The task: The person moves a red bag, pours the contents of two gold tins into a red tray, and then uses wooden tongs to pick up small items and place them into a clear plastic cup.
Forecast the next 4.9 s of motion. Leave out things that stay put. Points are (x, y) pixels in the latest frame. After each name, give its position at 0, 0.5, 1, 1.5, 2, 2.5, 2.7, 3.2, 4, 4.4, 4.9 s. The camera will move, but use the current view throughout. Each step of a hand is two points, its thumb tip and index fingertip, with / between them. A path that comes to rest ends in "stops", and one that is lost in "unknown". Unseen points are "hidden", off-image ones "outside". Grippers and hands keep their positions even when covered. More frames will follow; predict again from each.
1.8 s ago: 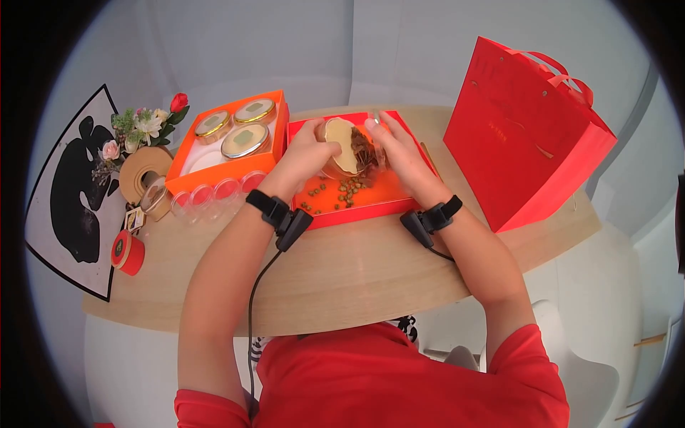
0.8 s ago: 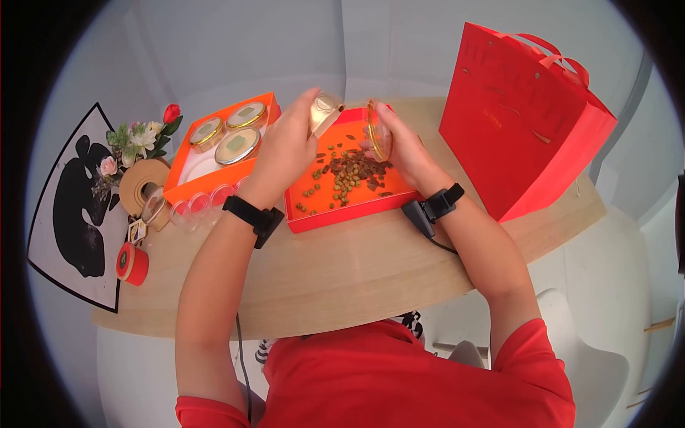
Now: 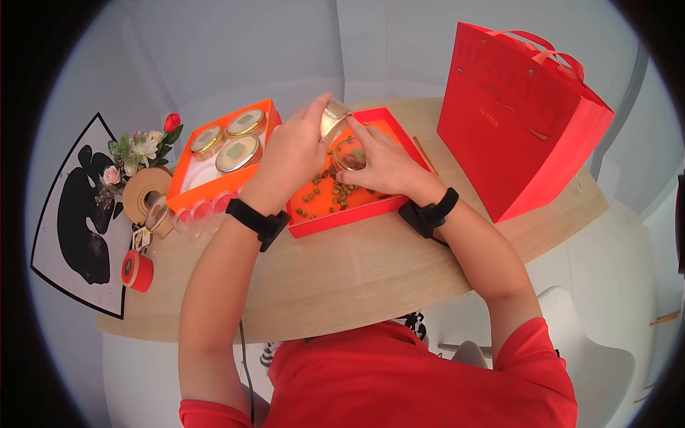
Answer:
round gold tin with cream liner: (333, 119) (319, 122) (308, 139) (309, 143) (307, 141) (310, 142) (312, 143) (328, 151) (328, 156) stops
clear gold-rimmed tin lid: (351, 156) (358, 145) (375, 131) (379, 124) (382, 122) (380, 124) (376, 126) (356, 141) (345, 148) stops
left hand: (314, 137)/(325, 96) (302, 133)/(300, 93) (305, 141)/(302, 125) (310, 152)/(287, 127) (303, 151)/(291, 125) (308, 149)/(292, 127) (310, 149)/(294, 129) (312, 154)/(321, 132) (314, 149)/(332, 134) stops
right hand: (340, 179)/(350, 120) (343, 164)/(356, 127) (387, 99)/(361, 109) (406, 88)/(362, 99) (411, 87)/(366, 98) (407, 89)/(365, 100) (392, 96)/(364, 100) (328, 158)/(354, 111) (324, 171)/(345, 111) (324, 173)/(344, 111) (325, 179)/(342, 112)

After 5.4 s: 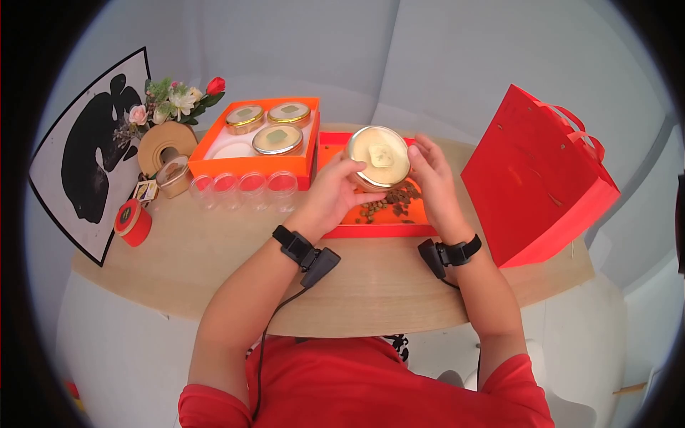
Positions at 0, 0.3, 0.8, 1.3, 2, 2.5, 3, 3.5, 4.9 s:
left hand: (363, 159)/(372, 148) (355, 156)/(376, 154) (362, 156)/(375, 163) stops
right hand: (410, 149)/(412, 138) (413, 149)/(398, 152) (418, 148)/(402, 151) (412, 151)/(394, 160) (404, 155)/(389, 164) (397, 162)/(389, 158) (392, 166)/(391, 155) (392, 167)/(390, 156) (391, 169)/(394, 148)

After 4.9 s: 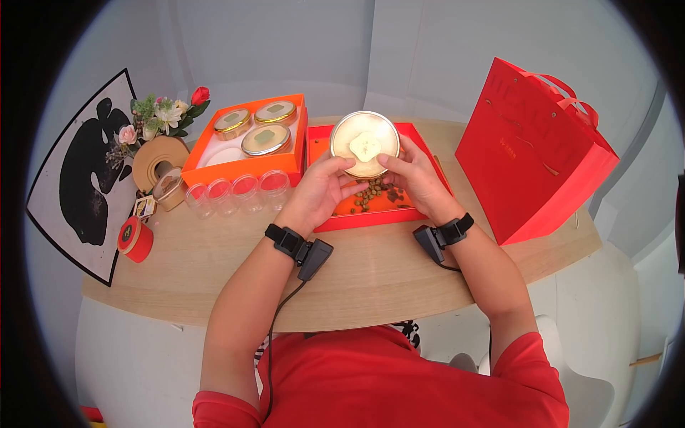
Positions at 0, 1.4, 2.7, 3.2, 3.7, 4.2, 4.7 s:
round gold tin with cream liner: (365, 147) (383, 159) (376, 174) (366, 163) stops
clear gold-rimmed tin lid: (365, 144) (384, 159) (377, 175) (367, 161) stops
left hand: (349, 156)/(359, 148) (361, 155)/(369, 151) (355, 147)/(368, 150) (339, 139)/(356, 140) unknown
right hand: (379, 155)/(381, 134) (407, 132)/(391, 133) (392, 140)/(380, 142) stops

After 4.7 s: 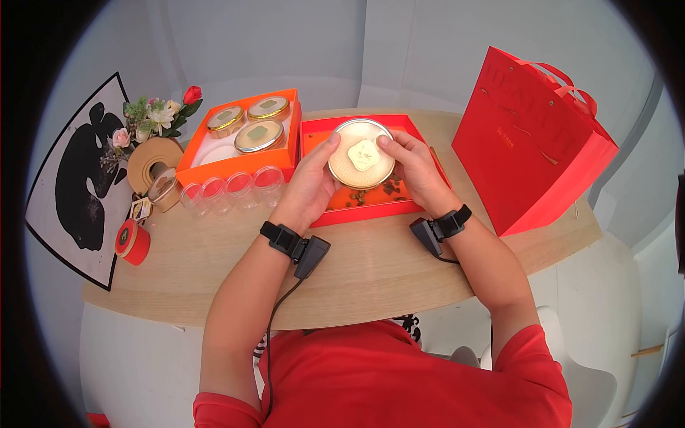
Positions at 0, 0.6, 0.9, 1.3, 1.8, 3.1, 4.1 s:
round gold tin with cream liner: (362, 155) (352, 146) (351, 146) (352, 144) (359, 140) stops
clear gold-rimmed tin lid: (362, 154) (352, 144) (351, 144) (352, 142) (359, 136) stops
left hand: (333, 133)/(351, 134) (319, 127)/(340, 127) unknown
right hand: (382, 134)/(372, 135) (375, 140)/(367, 139) (375, 141)/(366, 140) (376, 139)/(367, 142) (389, 130)/(374, 136) (375, 140)/(372, 132) (370, 148)/(370, 131)

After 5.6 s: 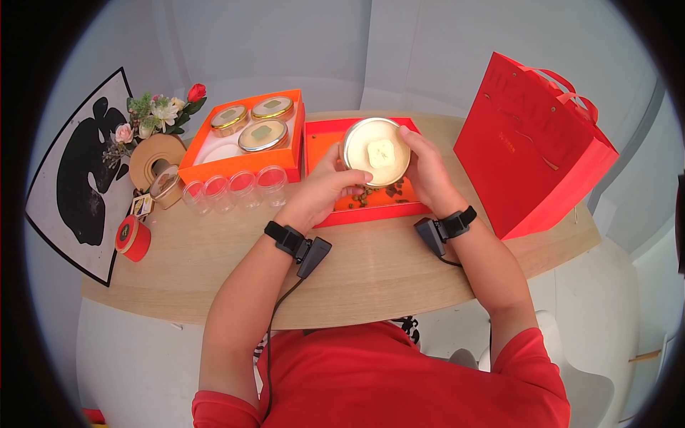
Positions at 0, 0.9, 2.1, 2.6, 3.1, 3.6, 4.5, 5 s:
round gold tin with cream liner: (375, 153) (370, 153) (311, 106) (218, 140) (217, 145) (220, 144) stops
clear gold-rimmed tin lid: (378, 153) (371, 152) (310, 104) (216, 132) (216, 140) stops
left hand: (370, 172)/(362, 145) (350, 141)/(355, 139) (281, 105)/(283, 104) (202, 129)/(204, 139) (211, 140)/(198, 137) (227, 152)/(209, 138) (226, 147)/(211, 142) (219, 148)/(213, 144)
right hand: (404, 126)/(386, 131) (394, 131)/(380, 141) (408, 123)/(381, 139) (393, 134)/(374, 156) (391, 135)/(374, 158) (390, 141)/(381, 159) (386, 144)/(386, 165) (383, 152)/(376, 160)

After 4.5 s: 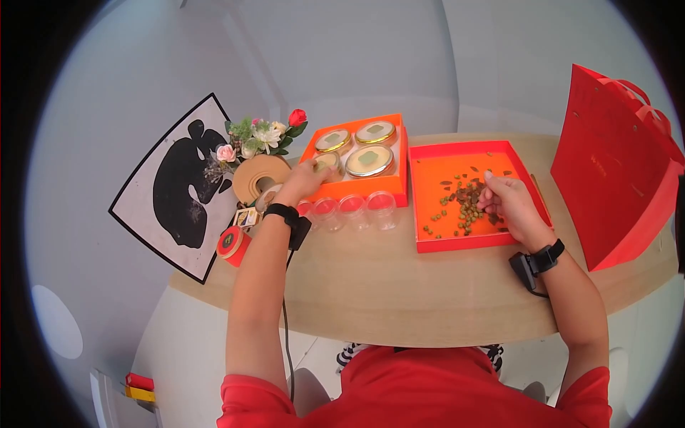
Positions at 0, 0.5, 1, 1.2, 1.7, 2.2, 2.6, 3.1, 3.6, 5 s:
gold tin with clear lid and dark contents: (270, 199) (270, 199) (270, 199) (270, 199) (273, 203) (273, 198) (272, 185) (467, 190) (463, 215) (461, 201)
left hand: (333, 171)/(316, 164) (325, 171)/(319, 167) (353, 173)/(356, 171) (300, 168)/(302, 165) (273, 194)/(256, 190) (290, 195)/(264, 185) (277, 179)/(259, 176) (471, 223)/(458, 157) (453, 254)/(435, 163) (463, 219)/(447, 164)
right hand: (487, 173)/(488, 195) (484, 181)/(478, 189) (480, 182)/(477, 193) (484, 180)/(479, 191) (495, 177)/(488, 171) (488, 176)/(483, 181) (487, 176)/(481, 185) (497, 163)/(468, 169) (476, 188)/(455, 181) (459, 209)/(464, 171)

